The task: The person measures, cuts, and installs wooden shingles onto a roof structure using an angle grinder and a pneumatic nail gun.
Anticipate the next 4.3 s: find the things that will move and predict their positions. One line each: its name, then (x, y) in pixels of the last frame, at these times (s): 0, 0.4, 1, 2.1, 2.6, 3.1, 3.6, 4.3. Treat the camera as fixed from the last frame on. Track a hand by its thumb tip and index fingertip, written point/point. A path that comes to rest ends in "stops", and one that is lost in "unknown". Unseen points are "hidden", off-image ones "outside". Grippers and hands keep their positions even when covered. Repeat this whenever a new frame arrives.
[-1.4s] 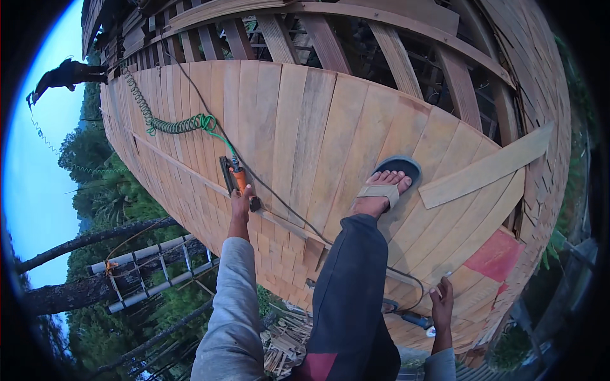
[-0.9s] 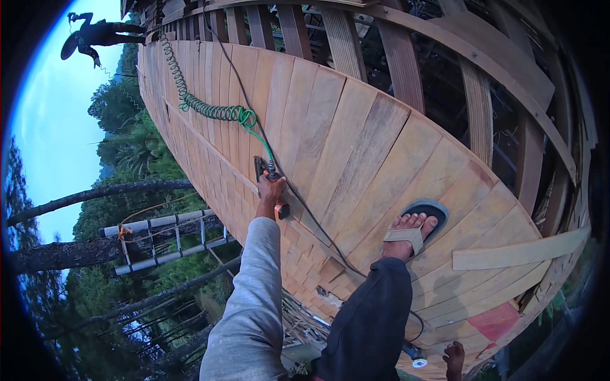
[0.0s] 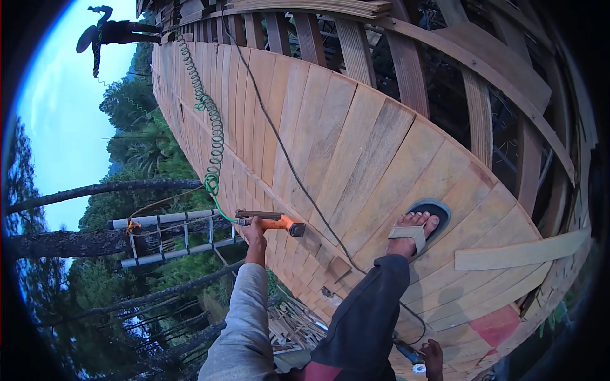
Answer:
orange pneumatic nail gun: (273, 222) (310, 323) (363, 351) (375, 358) stops
long pale wooden shingle: (524, 253) (524, 253) (524, 253) (519, 261) (491, 314) (485, 312) stops
left hand: (250, 216)/(245, 215) (293, 319)/(295, 316) (293, 317)/(296, 312) (482, 264)/(497, 262) (466, 326)/(471, 324) (465, 321)/(469, 321) stops
right hand: (420, 346)/(422, 340) (347, 353)/(340, 350) (355, 348)/(353, 348) (364, 359)/(367, 354) (365, 356)/(367, 351) (368, 358)/(368, 352) (364, 356)/(367, 349) (371, 356)/(371, 351)

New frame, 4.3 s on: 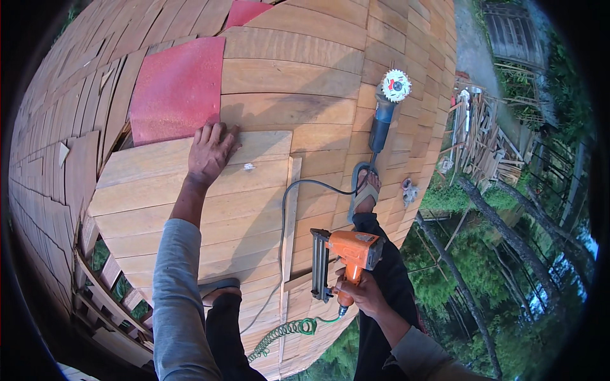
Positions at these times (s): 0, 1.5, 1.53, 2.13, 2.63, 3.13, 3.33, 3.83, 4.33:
orange pneumatic nail gun: (348, 258) (257, 179) (257, 180) (256, 195) (244, 206) (179, 170) (170, 175) (165, 197) (170, 209)
long pale wooden shingle: (192, 156) hidden hidden hidden (165, 152) stops
right hand: (339, 282)/(338, 275) (250, 199)/(248, 178) (249, 201)/(247, 180) (249, 217)/(246, 198) (240, 229)/(236, 206) (182, 193)/(173, 176) (175, 198)/(167, 176) (171, 217)/(160, 191) (177, 230)/(169, 204)

